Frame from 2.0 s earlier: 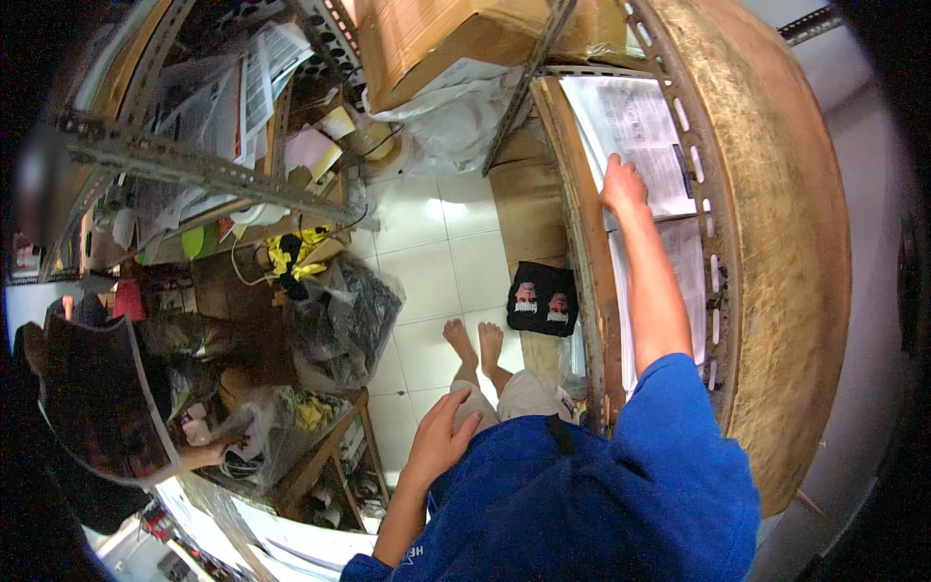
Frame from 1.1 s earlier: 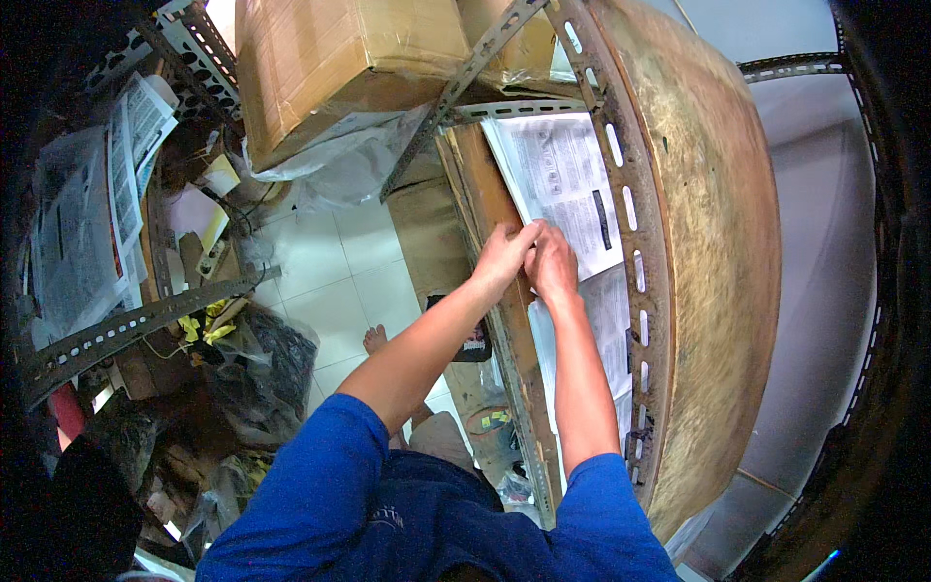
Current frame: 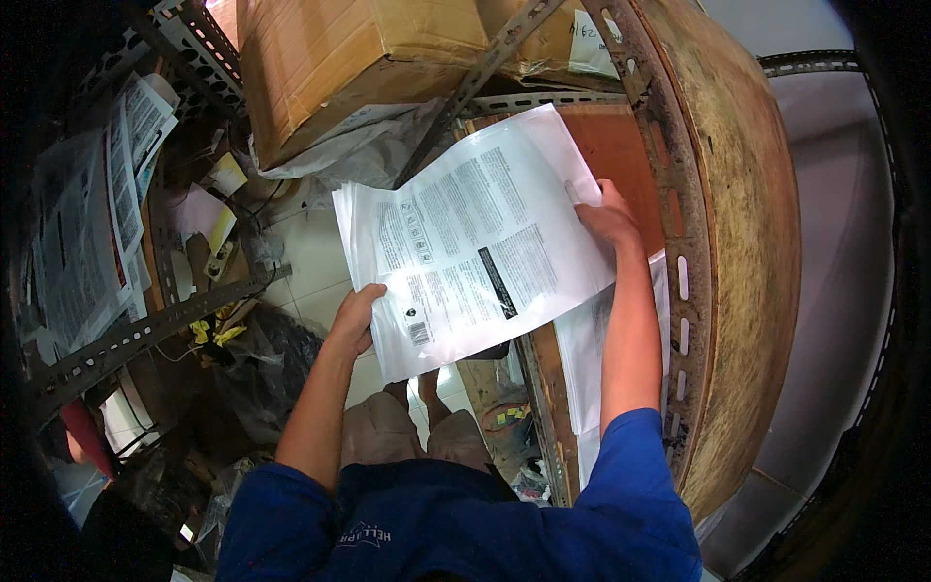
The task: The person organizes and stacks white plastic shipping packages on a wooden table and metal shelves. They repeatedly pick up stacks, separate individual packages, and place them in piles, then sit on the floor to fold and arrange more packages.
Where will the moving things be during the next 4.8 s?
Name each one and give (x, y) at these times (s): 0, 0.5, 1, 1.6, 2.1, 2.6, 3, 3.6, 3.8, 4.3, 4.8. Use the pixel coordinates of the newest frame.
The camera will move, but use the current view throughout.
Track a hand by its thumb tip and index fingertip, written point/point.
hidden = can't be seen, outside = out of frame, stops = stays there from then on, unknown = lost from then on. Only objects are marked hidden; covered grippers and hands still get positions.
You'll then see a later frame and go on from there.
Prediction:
stack of white printed plastic bags: (468, 244) (460, 249) (408, 310) (398, 389) (396, 444) (393, 434) (402, 428) (403, 424) (400, 427) (391, 433) (416, 480)
stack of white printed plastic bags: (594, 346) (594, 346) (594, 346) (594, 346) (594, 346) (594, 346) (606, 340) (605, 344) (607, 347) (593, 385) (566, 401)
left hand: (381, 287)/(391, 284) (377, 303)/(382, 299) (349, 344)/(348, 338) (374, 411)/(389, 408) (389, 443)/(399, 440) (380, 457)/(386, 460) (389, 449)/(391, 449) (394, 446)/(394, 446) (392, 446)/(391, 446) (383, 452)/(385, 453) (416, 479)/(429, 479)
right hand: (580, 208)/(592, 187) (567, 212)/(572, 193) (463, 325)/(449, 300) (400, 440)/(391, 417) (603, 330)/(604, 320) (709, 289)/(719, 282) (693, 294)/(700, 284) (693, 290)/(704, 279) (694, 292)/(706, 283) (688, 314)/(703, 302) (595, 421)/(593, 401)

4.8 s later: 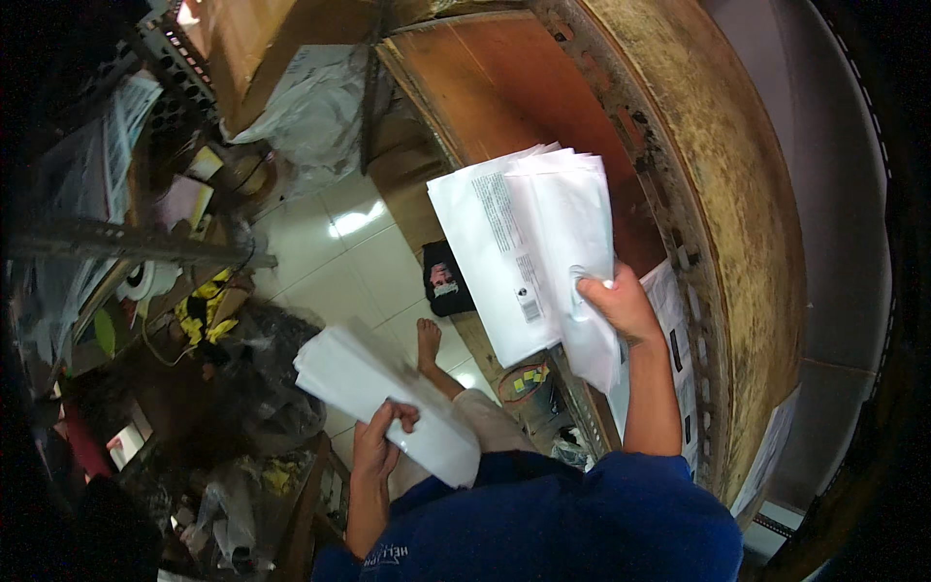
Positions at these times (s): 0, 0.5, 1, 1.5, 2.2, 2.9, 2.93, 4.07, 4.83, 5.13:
stack of white printed plastic bags: (383, 403) (384, 388) (357, 438) (356, 462) (345, 464) (347, 476) (348, 475) (453, 450) (445, 447) (450, 455)
stack of white printed plastic bags: (531, 255) (449, 328) hidden hidden hidden hidden hidden hidden hidden hidden
stack of white printed plastic bags: (666, 342) (666, 342) (666, 342) (666, 342) (666, 342) (666, 342) (666, 342) (666, 342) (641, 342) (655, 327)
left hand: (385, 404)/(404, 408) (443, 422)/(451, 396) (372, 438)/(384, 408) (376, 466)/(378, 431) (369, 465)/(377, 444) (350, 464)/(367, 440) (345, 463)/(363, 436) (446, 478)/(450, 480) (450, 484)/(444, 481) (450, 486)/(448, 482)
right hand: (581, 285)/(575, 269) (455, 422)/(452, 400) (411, 487)/(401, 450) (415, 475)/(406, 451) (407, 464)/(396, 443) (400, 486)/(368, 467) (401, 489)/(367, 470) (733, 275)/(740, 270) (708, 280)/(716, 268) (754, 236)/(757, 230)

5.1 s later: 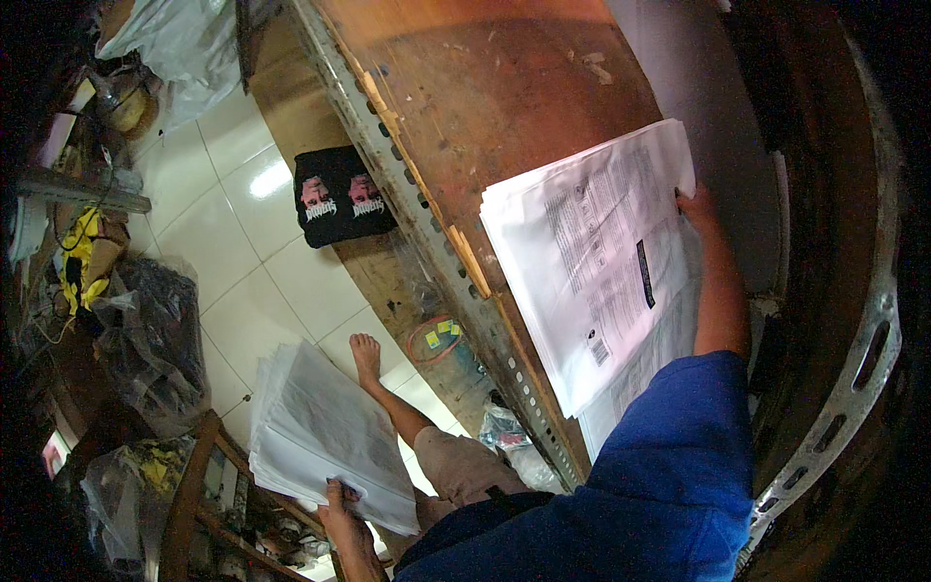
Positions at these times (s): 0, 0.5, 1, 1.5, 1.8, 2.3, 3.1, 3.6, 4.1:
stack of white printed plastic bags: (329, 436) (354, 454) (490, 508) (515, 543) (507, 545) (512, 517) (454, 520) (454, 515) (458, 531)
stack of white printed plastic bags: (594, 259) (656, 257) (537, 345) hidden hidden hidden hidden hidden hidden
stack of white printed plastic bags: (640, 378) (640, 378) (640, 378) (640, 378) (640, 378) (640, 378) (602, 355) (608, 344) (599, 346)
left hand: (335, 484)/(332, 477) (361, 487)/(357, 482) (520, 520)/(509, 500) (519, 545)/(515, 524) (499, 545)/(504, 532) (507, 524)/(511, 522) (454, 547)/(458, 546) (467, 540)/(466, 539) (470, 550)/(474, 549)
right hand: (692, 183)/(693, 181) (657, 234)/(668, 221) (595, 488)/(592, 456) (547, 565)/(538, 557) (539, 573)/(534, 567) (566, 540)/(561, 535) (670, 316)/(678, 299) (663, 311)/(670, 290) (681, 337)/(679, 329)

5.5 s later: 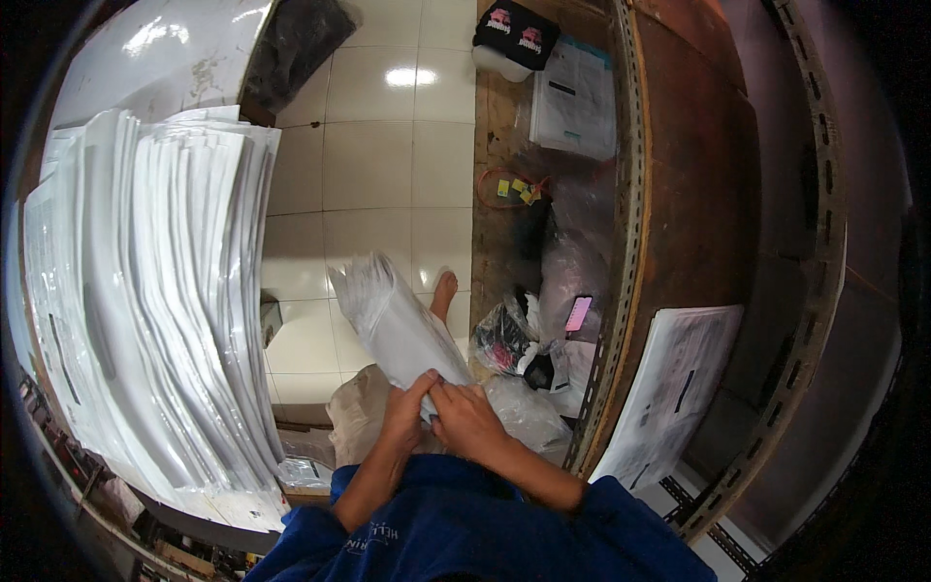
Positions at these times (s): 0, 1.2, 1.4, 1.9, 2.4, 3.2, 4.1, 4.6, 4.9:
stack of white printed plastic bags: (400, 327) (420, 359) (416, 361) (423, 370) (418, 367) (410, 361) (430, 386) (451, 438) (437, 455)
stack of white printed plastic bags: (672, 386) (672, 386) (672, 386) (677, 384) (679, 385) (656, 368) (601, 376) (529, 392) (472, 395)
left hand: (432, 372)/(428, 364) (397, 385)/(403, 393) (405, 391)/(408, 398) (433, 400)/(433, 400) (429, 400)/(429, 400) (420, 396)/(418, 393) (436, 407)/(440, 410) (468, 453)/(468, 454) (462, 469)/(457, 440)
right hand: (437, 419)/(434, 381) (736, 381)/(745, 381) (727, 358)/(740, 348) (740, 359)/(750, 351) (742, 363)/(752, 358) (727, 383)/(737, 380) (603, 403)/(599, 377) (526, 454)/(516, 430) (478, 478)/(479, 448)

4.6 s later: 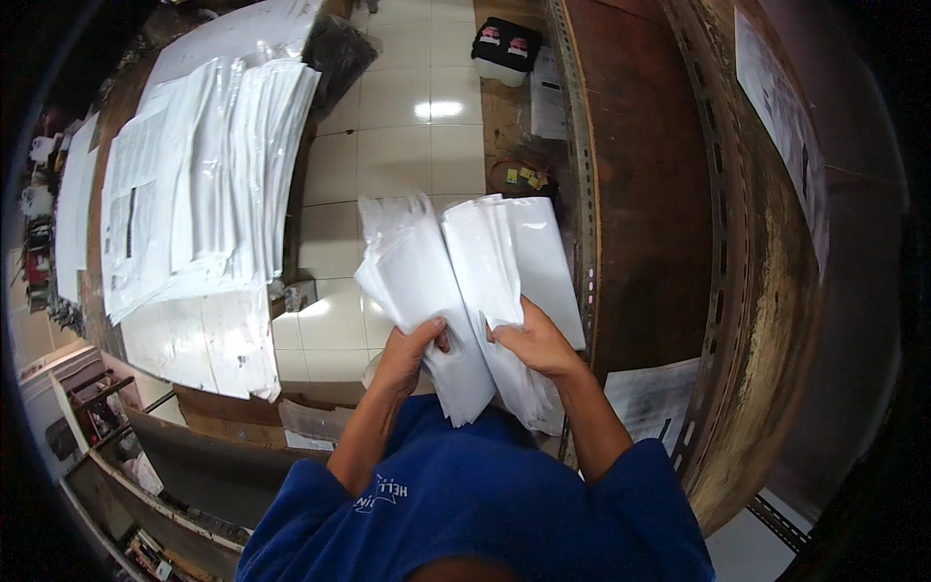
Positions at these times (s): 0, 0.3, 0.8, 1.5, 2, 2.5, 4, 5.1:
stack of white printed plastic bags: (425, 306) (413, 328) (408, 327) (412, 331) (410, 342) (421, 337) (387, 327) (353, 351)
stack of white printed plastic bags: (512, 298) (463, 307) hidden hidden hidden hidden hidden hidden
stack of white printed plastic bags: (650, 407) (650, 407) (650, 407) (650, 407) (650, 407) (645, 398) (553, 344) (483, 344)
left hand: (439, 321)/(442, 330) (433, 338)/(439, 331) (409, 346)/(419, 345) (387, 351)/(392, 352) (393, 373)/(394, 375) (417, 374)/(418, 376) (392, 357)/(396, 358) (356, 364)/(362, 368)
right hand: (496, 328)/(487, 306) (451, 356)/(454, 327) (408, 397)/(411, 359) (678, 396)/(682, 390) (724, 410)/(727, 410) (734, 405)/(737, 405) (675, 418)/(691, 414) (492, 353)/(479, 331)

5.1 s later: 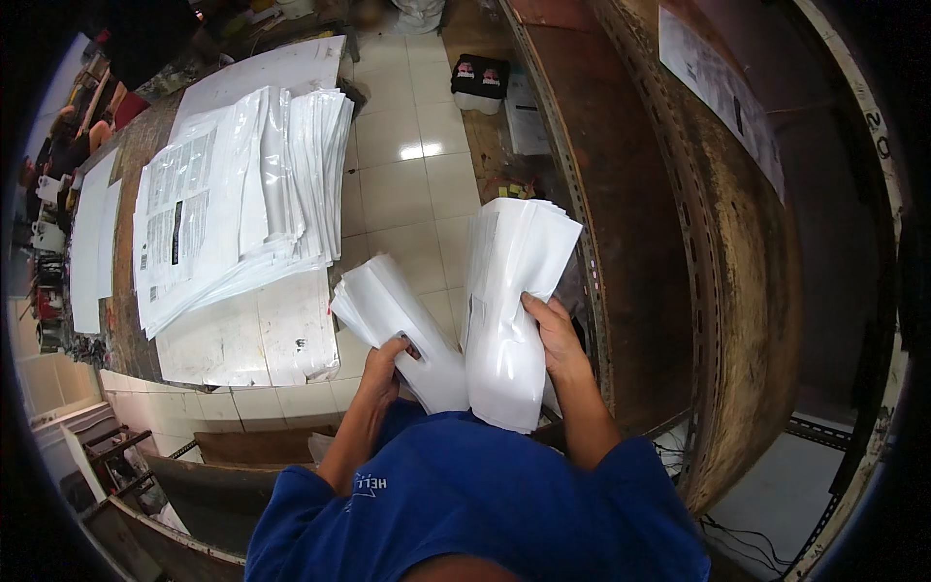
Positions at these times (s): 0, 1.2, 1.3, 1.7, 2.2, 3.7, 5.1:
stack of white printed plastic bags: (400, 332) (401, 327) (399, 327) (408, 325) (411, 318) (481, 263) (485, 189)
stack of white printed plastic bags: (512, 308) (505, 322) (502, 321) (469, 310) hidden hidden hidden
left hand: (405, 343)/(409, 347) (404, 332)/(411, 331) (404, 333)/(410, 332) (412, 324)/(419, 322) (419, 326)/(426, 319) (472, 260)/(485, 270) (484, 182)/(474, 183)
right hand: (525, 296)/(510, 284) (519, 319)/(504, 310) (515, 319)/(502, 307) (451, 326)/(462, 296) (421, 353)/(443, 304) (480, 301)/(477, 277) (527, 299)/(531, 296)

